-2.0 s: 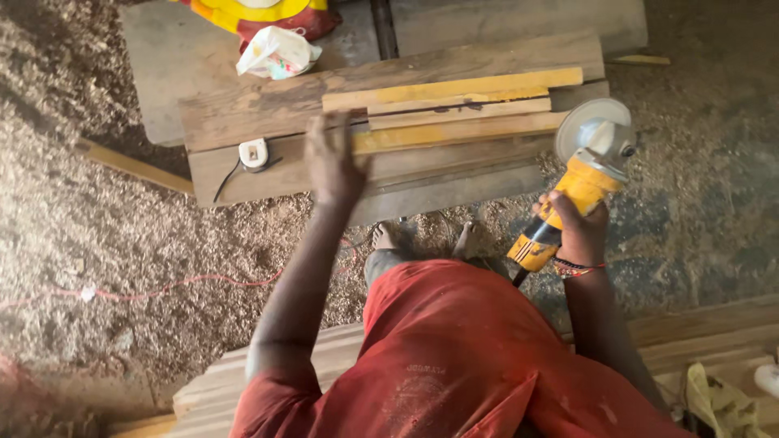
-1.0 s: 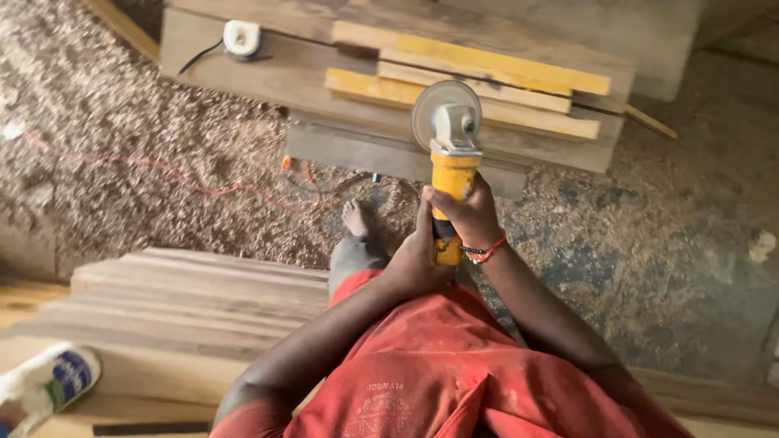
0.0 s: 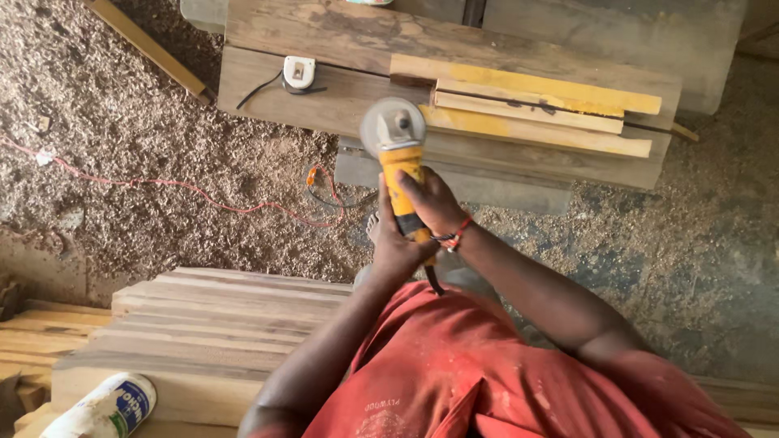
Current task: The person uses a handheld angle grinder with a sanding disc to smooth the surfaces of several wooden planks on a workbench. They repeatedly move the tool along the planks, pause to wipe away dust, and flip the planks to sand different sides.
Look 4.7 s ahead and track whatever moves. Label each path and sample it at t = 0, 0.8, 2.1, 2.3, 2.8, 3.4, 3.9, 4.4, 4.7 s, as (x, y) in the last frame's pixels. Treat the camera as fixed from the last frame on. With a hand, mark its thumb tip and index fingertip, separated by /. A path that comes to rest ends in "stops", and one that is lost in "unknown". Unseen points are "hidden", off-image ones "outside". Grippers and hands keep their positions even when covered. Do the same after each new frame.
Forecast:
yellow angle grinder: (403, 170) (443, 187) (423, 180) (413, 177) (446, 185) (519, 195) (504, 187) (628, 202) (604, 196)
left hand: (439, 238)/(379, 177) (485, 249)/(421, 195) (471, 241)/(405, 189) (461, 236)/(394, 188) (496, 242)/(429, 194) (551, 264)/(492, 202) (542, 253)/(482, 194) (643, 276)/(599, 200) (639, 263)/(588, 197)
right hand: (401, 176)/(390, 177) (445, 196)/(431, 193) (419, 185)/(408, 187) (409, 184)/(399, 189) (446, 190)/(433, 192) (517, 199)/(500, 196) (503, 195)/(487, 192) (628, 205)/(602, 198) (605, 203)/(581, 198)

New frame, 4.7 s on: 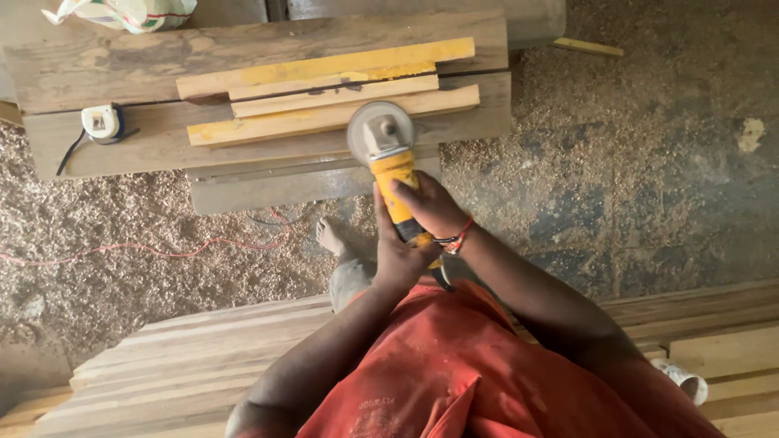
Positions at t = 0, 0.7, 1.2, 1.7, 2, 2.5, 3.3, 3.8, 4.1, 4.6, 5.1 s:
yellow angle grinder: (394, 178) (427, 183) (165, 211) (170, 197) (196, 197) (183, 196) (273, 194) (237, 195) (291, 187) (231, 198) (359, 183)
left hand: (439, 241)/(374, 184) (437, 267)/(396, 184) (222, 268)/(152, 228) (214, 258)/(155, 208) (236, 267)/(183, 216) (240, 254)/(175, 211) (326, 256)/(251, 209) (293, 250)/(221, 210) (337, 255)/(265, 204) (295, 250)/(222, 217) (397, 253)/(333, 196)
right hand: (397, 185)/(387, 182) (433, 182)/(420, 177) (161, 218)/(169, 215) (167, 206)/(177, 204) (191, 207)/(200, 204) (175, 207)/(185, 207) (275, 200)/(276, 199) (237, 200)/(240, 202) (296, 192)/(292, 195) (230, 205)/(233, 207) (362, 188)/(354, 188)

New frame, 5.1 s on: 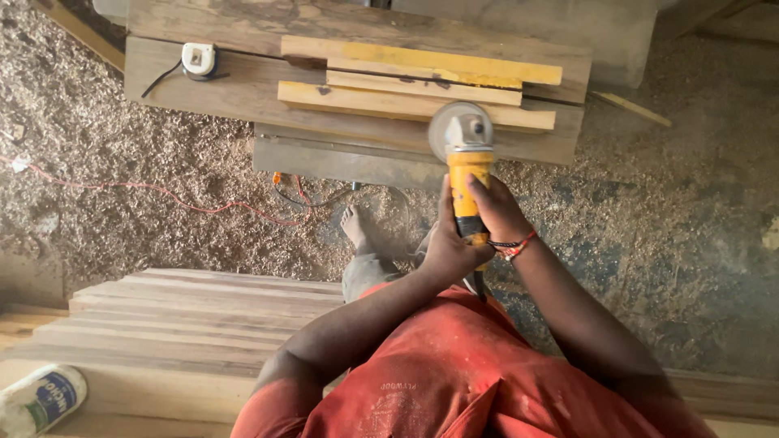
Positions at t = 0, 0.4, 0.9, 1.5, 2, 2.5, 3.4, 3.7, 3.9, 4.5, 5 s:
yellow angle grinder: (469, 174) (434, 159) (532, 168) (574, 180) (318, 144) (310, 136) (425, 161) (485, 170) (524, 178) (690, 207) (611, 185)
left hand: (490, 247)/(440, 179) (473, 227)/(415, 172) (557, 242)/(510, 170) (577, 263)/(541, 172) (357, 213)/(298, 155) (347, 205)/(295, 150) (467, 228)/(405, 169) (519, 240)/(462, 181) (552, 251)/(498, 188) (656, 282)/(660, 193) (464, 136)/(465, 75)
right hand: (472, 178)/(456, 178) (434, 169)/(422, 169) (532, 174)/(512, 172) (564, 188)/(554, 174) (315, 153)/(310, 149) (307, 148)/(306, 147) (423, 172)/(414, 167) (484, 181)/(470, 177) (522, 189)/(506, 183) (660, 210)/(658, 199) (592, 179)/(594, 177)

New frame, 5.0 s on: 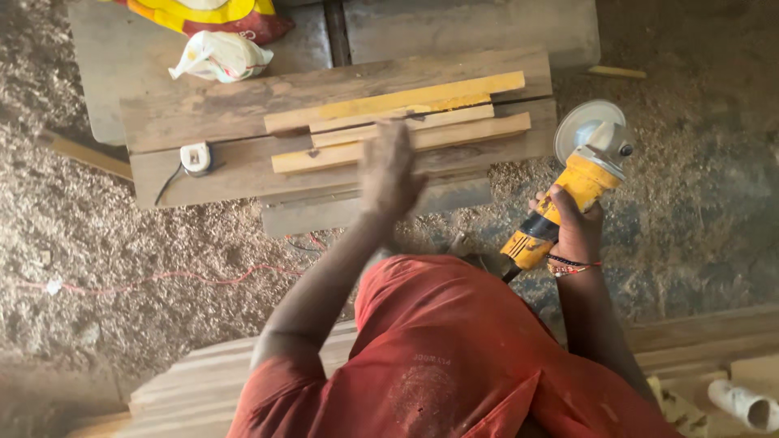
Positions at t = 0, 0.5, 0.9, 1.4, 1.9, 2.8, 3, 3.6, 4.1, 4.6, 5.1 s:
yellow angle grinder: (577, 187) (573, 198) (594, 205) (601, 186) (572, 176) (582, 198) (574, 213) (571, 213) (518, 213) (356, 222) (294, 223)
joined wooden planks with yellow coating: (400, 123) (400, 123) (400, 123) (400, 123) (423, 114) (445, 129) (412, 124) (381, 122) (415, 120) stops
left hand: (426, 177)/(408, 125) (454, 147)/(460, 106) (437, 121)/(439, 91) (422, 122)/(415, 95) (350, 146)/(323, 114) (360, 93)/(395, 51) (385, 76)/(414, 40) (402, 158)/(400, 99) (421, 164)/(418, 96) (378, 291)/(338, 233) (334, 280)/(279, 233)
right hand: (555, 188)/(560, 183) (550, 198)/(558, 192) (573, 202)/(580, 198) (576, 188)/(584, 180) (550, 180)/(557, 172) (561, 198)/(569, 193) (551, 211)/(560, 203) (550, 221)/(552, 214) (498, 225)/(503, 216) (338, 242)/(348, 222) (291, 227)/(292, 228)

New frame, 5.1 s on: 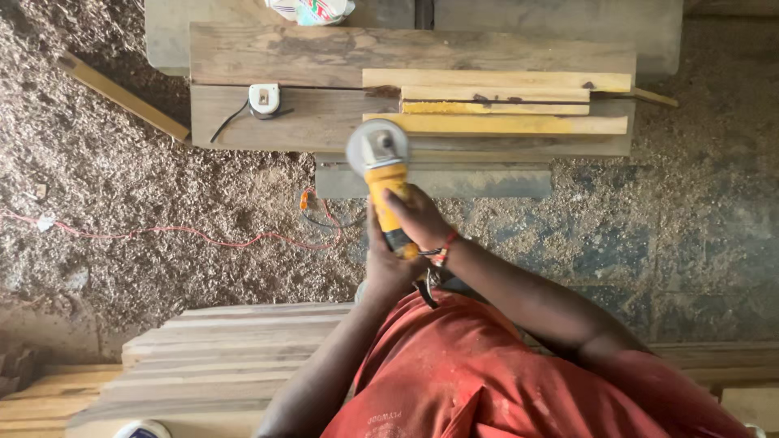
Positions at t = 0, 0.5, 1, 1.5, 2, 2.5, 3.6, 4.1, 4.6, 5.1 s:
yellow angle grinder: (388, 187) (409, 186) (425, 191) (515, 194) (498, 199) (449, 193) (526, 197) (614, 193) (593, 193) (564, 191)
left hand: (431, 254)/(369, 196) (448, 257)/(386, 199) (474, 258)/(407, 204) (543, 267)/(487, 206) (535, 265)/(472, 214) (501, 257)/(436, 209) (573, 260)/(518, 208) (632, 269)/(582, 199) (619, 264)/(562, 201) (600, 259)/(540, 202)
right hand: (385, 192)/(377, 194) (409, 195)/(399, 192) (423, 202)/(412, 201) (512, 203)/(496, 201) (501, 209)/(483, 205) (449, 208)/(438, 206) (524, 209)/(506, 207) (618, 199)/(591, 196) (596, 202)/(571, 197) (567, 201)/(546, 197)

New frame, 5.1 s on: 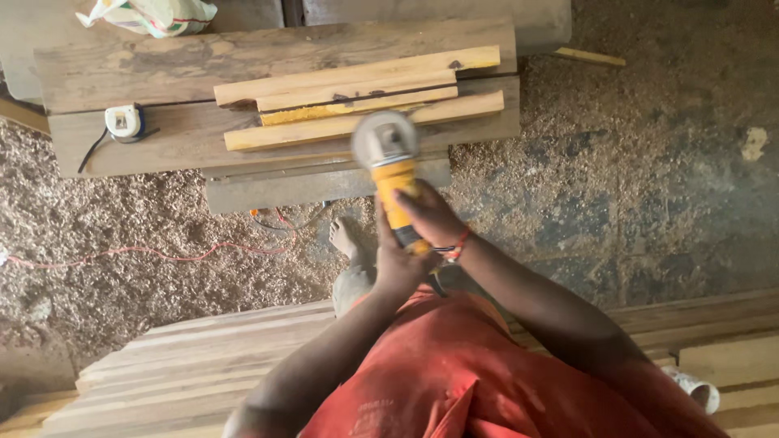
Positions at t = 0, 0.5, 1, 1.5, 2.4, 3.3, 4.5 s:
yellow angle grinder: (396, 183) (471, 170) (431, 179) (278, 204) (247, 209) (400, 186) (211, 213)
left hand: (438, 250)/(377, 196) (499, 245)/(446, 179) (457, 250)/(405, 187) (326, 265)/(259, 220) (298, 270)/(237, 227) (439, 257)/(380, 200) (271, 272)/(207, 233)
right hand: (395, 193)/(382, 191) (470, 177)/(456, 175) (432, 186)/(421, 182) (276, 214)/(278, 212) (246, 222)/(250, 220) (402, 196)/(392, 189) (211, 229)/(215, 225)

